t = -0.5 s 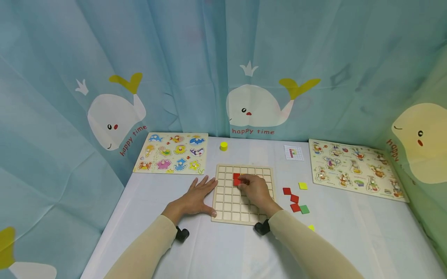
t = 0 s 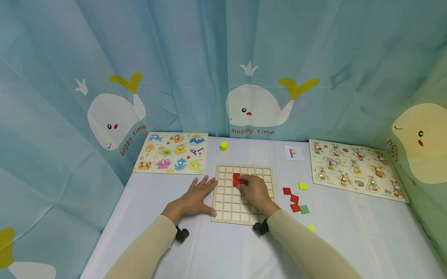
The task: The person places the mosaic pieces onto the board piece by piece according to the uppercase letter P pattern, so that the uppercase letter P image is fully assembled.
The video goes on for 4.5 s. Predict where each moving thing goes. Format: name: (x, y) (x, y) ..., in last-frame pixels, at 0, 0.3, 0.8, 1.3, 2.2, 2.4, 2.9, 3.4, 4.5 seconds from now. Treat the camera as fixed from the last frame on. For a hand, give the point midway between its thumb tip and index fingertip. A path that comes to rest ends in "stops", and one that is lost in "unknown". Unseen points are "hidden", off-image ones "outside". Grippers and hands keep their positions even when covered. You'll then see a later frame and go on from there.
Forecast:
red square mosaic tile: (295, 208) (295, 208) (295, 208) (295, 208) (295, 208) (295, 208) (295, 208) (295, 207) (297, 198)
right hand: (246, 183) (246, 183) (246, 183) (248, 179) (284, 185) (295, 195) (301, 208) (304, 208) (307, 199)

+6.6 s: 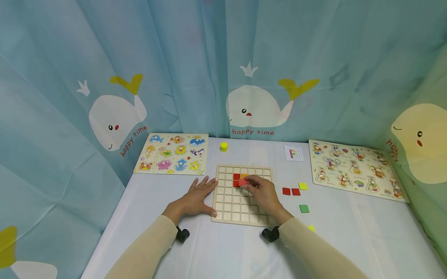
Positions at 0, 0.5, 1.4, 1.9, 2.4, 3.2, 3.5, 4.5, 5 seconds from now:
red square mosaic tile: (242, 183) (238, 187) (236, 191) stops
right hand: (253, 183) (248, 188) (246, 191) (246, 191) (246, 191) (248, 187) (261, 181) (306, 192) (307, 195)

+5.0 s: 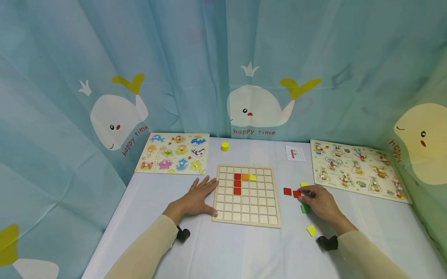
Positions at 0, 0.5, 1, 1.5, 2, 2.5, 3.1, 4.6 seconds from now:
red square mosaic tile: (297, 194) (297, 195) (298, 192) (298, 188) (290, 182) (274, 180) (251, 185) (237, 196)
right hand: (308, 196) (307, 197) (308, 194) (309, 189) (301, 182) (285, 180) (261, 187) (247, 197)

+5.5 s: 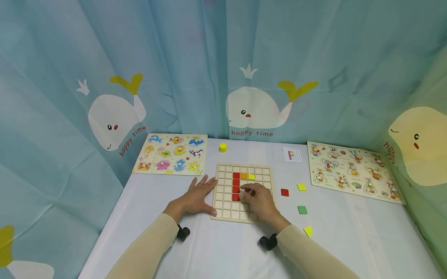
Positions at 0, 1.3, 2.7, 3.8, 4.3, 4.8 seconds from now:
red square mosaic tile: (284, 192) (285, 192) (285, 184) (258, 188) (241, 198) (236, 204)
right hand: (250, 192) (295, 192) (296, 185) (269, 189) (252, 199) (246, 205)

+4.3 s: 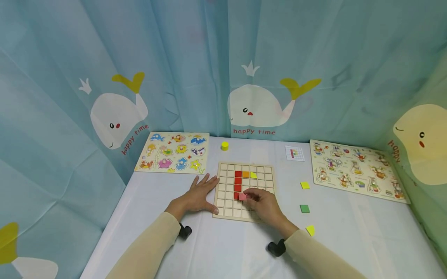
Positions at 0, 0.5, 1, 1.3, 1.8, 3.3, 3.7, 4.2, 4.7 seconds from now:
red square mosaic tile: (242, 197) (238, 203) stops
right hand: (254, 198) (248, 204) (247, 205) (247, 205) (251, 199) (310, 202) (314, 208) (313, 205) (313, 202)

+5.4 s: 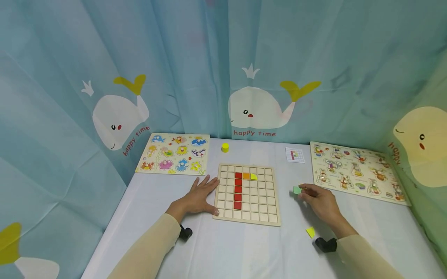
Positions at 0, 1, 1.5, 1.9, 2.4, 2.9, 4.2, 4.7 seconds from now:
green square mosaic tile: (297, 190) (256, 184) (247, 189) stops
right hand: (308, 192) (268, 185) (258, 189) (257, 191) (256, 191) (256, 191) (270, 184) (304, 196)

